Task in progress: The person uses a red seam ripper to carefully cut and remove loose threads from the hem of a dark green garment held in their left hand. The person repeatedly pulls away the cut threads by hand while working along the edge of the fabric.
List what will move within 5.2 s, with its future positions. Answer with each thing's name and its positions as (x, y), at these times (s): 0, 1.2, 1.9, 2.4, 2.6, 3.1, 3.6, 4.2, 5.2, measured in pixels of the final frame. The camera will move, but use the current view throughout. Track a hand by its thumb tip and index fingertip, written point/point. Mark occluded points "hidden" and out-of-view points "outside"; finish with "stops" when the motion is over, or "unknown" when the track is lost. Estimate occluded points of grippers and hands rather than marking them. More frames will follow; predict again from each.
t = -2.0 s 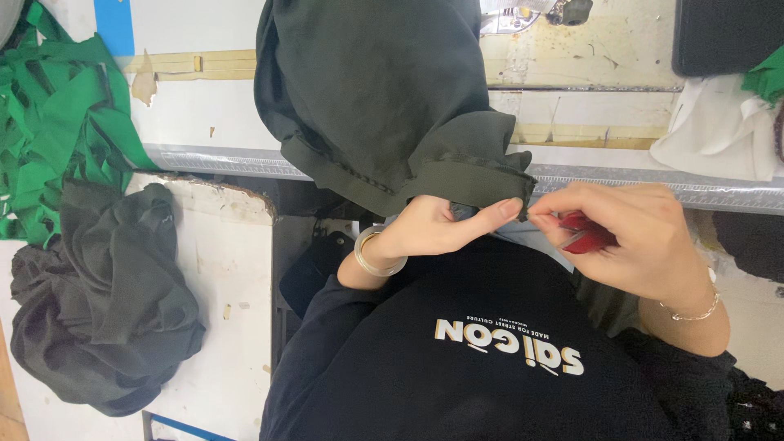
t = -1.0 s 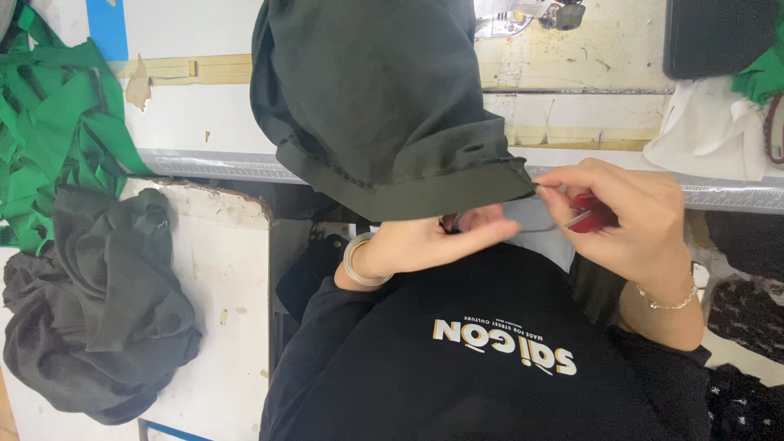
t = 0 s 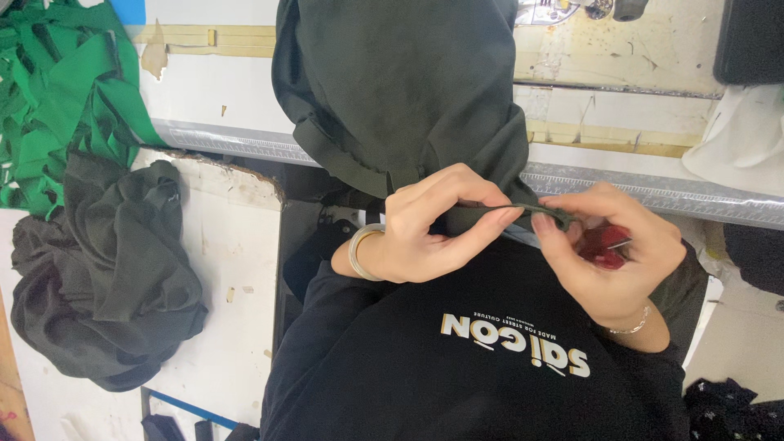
dark green garment: (398, 92) (397, 97) (400, 99) (403, 102) (402, 101) (416, 77) (409, 69) (404, 66) (401, 97)
red thread snips: (604, 245) (600, 246) (565, 287) (559, 267) (570, 263) (616, 244) (617, 235) (618, 228) (597, 275)
left hand: (515, 208)/(501, 204) (533, 228)/(529, 216) (519, 214)/(518, 208) (531, 200)/(529, 202) (535, 202)/(534, 203) (538, 191)/(542, 191) (558, 197)/(567, 195) (541, 210)/(541, 209) (526, 218)/(518, 245)
right hand: (534, 209)/(546, 205) (550, 217)/(555, 233) (545, 223)/(544, 205) (565, 208)/(555, 206) (563, 207)/(575, 196) (557, 208)/(578, 196) (570, 200)/(560, 199) (563, 210)/(564, 213) (583, 216)/(565, 232)

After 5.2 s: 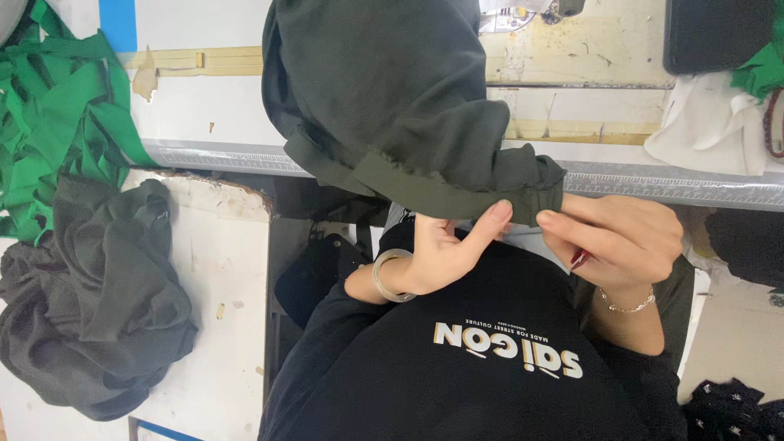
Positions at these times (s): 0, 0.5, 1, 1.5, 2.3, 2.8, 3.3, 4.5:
red thread snips: (579, 257) (619, 236) (575, 257) (575, 247) (573, 247) (577, 243) (562, 239) (554, 237)
left hand: (507, 206)/(502, 234) (523, 218)/(523, 226) (510, 209)/(513, 209) (509, 213)/(507, 202) (513, 218)/(501, 201) (492, 226)/(499, 220) (512, 208)/(503, 213) (508, 192)/(507, 195)
right hand: (561, 203)/(545, 218) (570, 228)/(581, 195) (546, 242)/(580, 223) (544, 230)/(583, 218) (539, 228)/(579, 216) (542, 221)/(581, 218) (531, 220)/(570, 218) (521, 222)/(557, 214)

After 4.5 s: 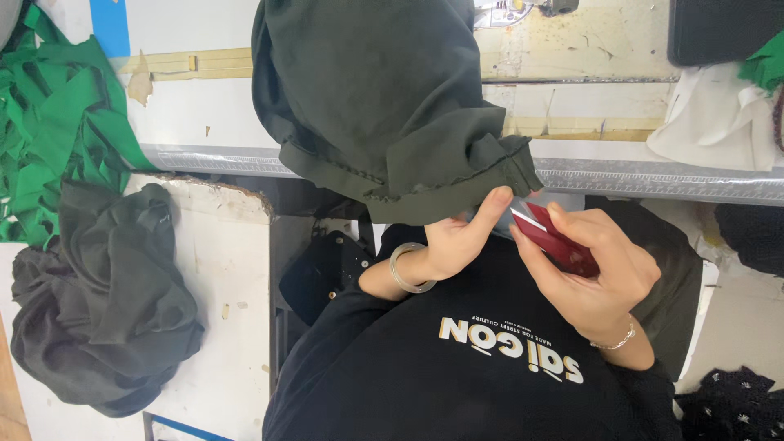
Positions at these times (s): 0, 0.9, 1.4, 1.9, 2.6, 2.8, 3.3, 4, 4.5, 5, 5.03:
red thread snips: (552, 238) (555, 231) (567, 228) (545, 236) (565, 231) (565, 230) (574, 209) (535, 213) (526, 217) stops
left hand: (505, 191)/(505, 194) (503, 194)/(500, 198) (496, 186)/(499, 180) (500, 202)/(513, 192) (509, 190)/(505, 197) (511, 195)/(507, 200) (515, 185)/(512, 173) (479, 192)/(471, 187) (474, 193)/(470, 210) (477, 201)/(474, 189) (476, 203)/(470, 188)
right hand: (519, 222)/(555, 215) (523, 212)/(555, 208) (528, 224)/(575, 194) (543, 192)/(544, 184) (534, 218)/(569, 203) (534, 217)/(567, 203) (540, 212)/(568, 180) (504, 214)/(530, 182) (493, 213)/(520, 189) stops

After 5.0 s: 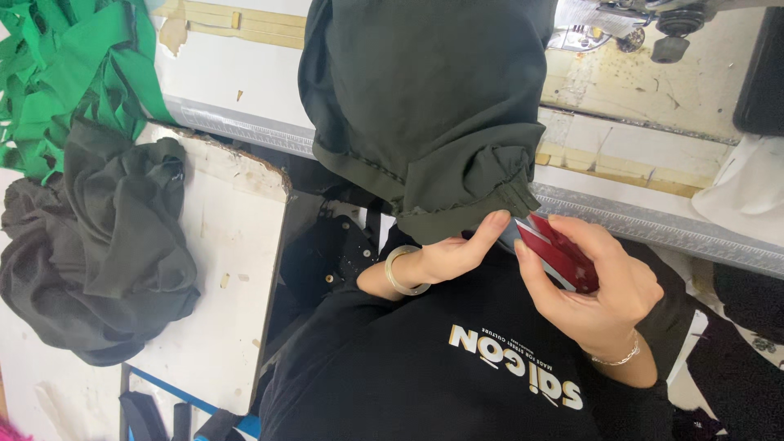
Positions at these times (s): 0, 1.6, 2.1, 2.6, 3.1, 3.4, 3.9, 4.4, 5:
red thread snips: (556, 252) (540, 250) (604, 237) (559, 251) (559, 251) (552, 253) (554, 256) (548, 252) (555, 252)
left hand: (496, 216)/(495, 201) (508, 225)/(512, 210) (520, 204)/(529, 199) (513, 201)/(507, 201) (514, 211)/(510, 211) (504, 212)/(498, 212) (508, 213)/(505, 212) (502, 210)/(503, 207) (510, 219)/(507, 218)
right hand: (523, 236)/(558, 221) (552, 216)/(538, 215) (575, 242)/(619, 210) (525, 238)/(564, 224) (522, 235)/(561, 220) (514, 238)/(555, 224) (517, 239)/(558, 223) (512, 236)/(551, 222) (516, 235)/(559, 224)

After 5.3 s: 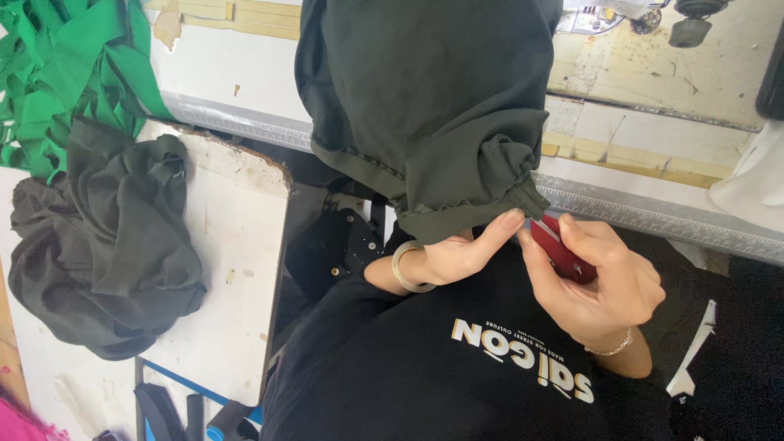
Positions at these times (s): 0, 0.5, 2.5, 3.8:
dark green garment: (424, 98) (424, 99) (431, 79) (429, 83)
red thread snips: (561, 247) (564, 250) (582, 246) (556, 239)
left hand: (520, 212)/(516, 227) (515, 225)/(517, 211) (514, 202)/(499, 208) (506, 204)/(500, 206)
right hand: (527, 224)/(568, 227) (532, 234)/(570, 224) (570, 209)/(553, 194) (521, 230)/(538, 208)

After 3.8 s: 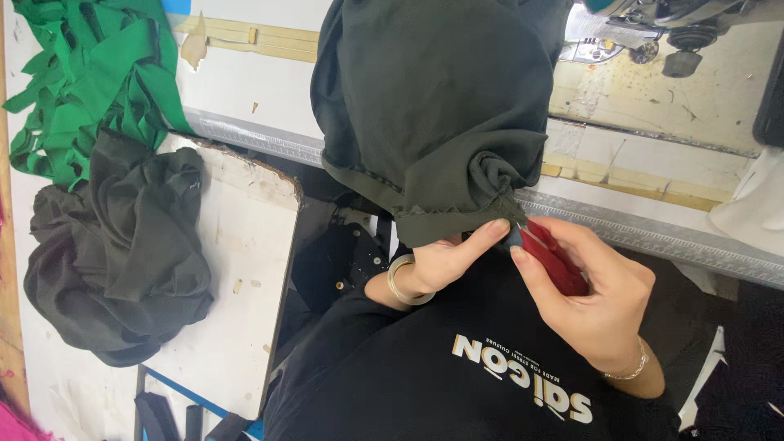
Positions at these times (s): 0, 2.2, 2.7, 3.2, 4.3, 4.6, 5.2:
red thread snips: (551, 257) (553, 255) (548, 253) (583, 270) (596, 261) (568, 291) (611, 246)
left hand: (504, 222)/(499, 224) (472, 211)/(491, 211) (475, 205)/(481, 197) (505, 224)/(501, 216) (504, 235)/(495, 244) (498, 238)/(489, 244) (504, 333)/(501, 312)
right hand: (518, 247)/(534, 227) (522, 238)/(536, 229) (522, 230)/(535, 229) (533, 241)/(556, 233) (548, 236)/(540, 242) (531, 284)/(580, 249) (564, 215)/(568, 228)

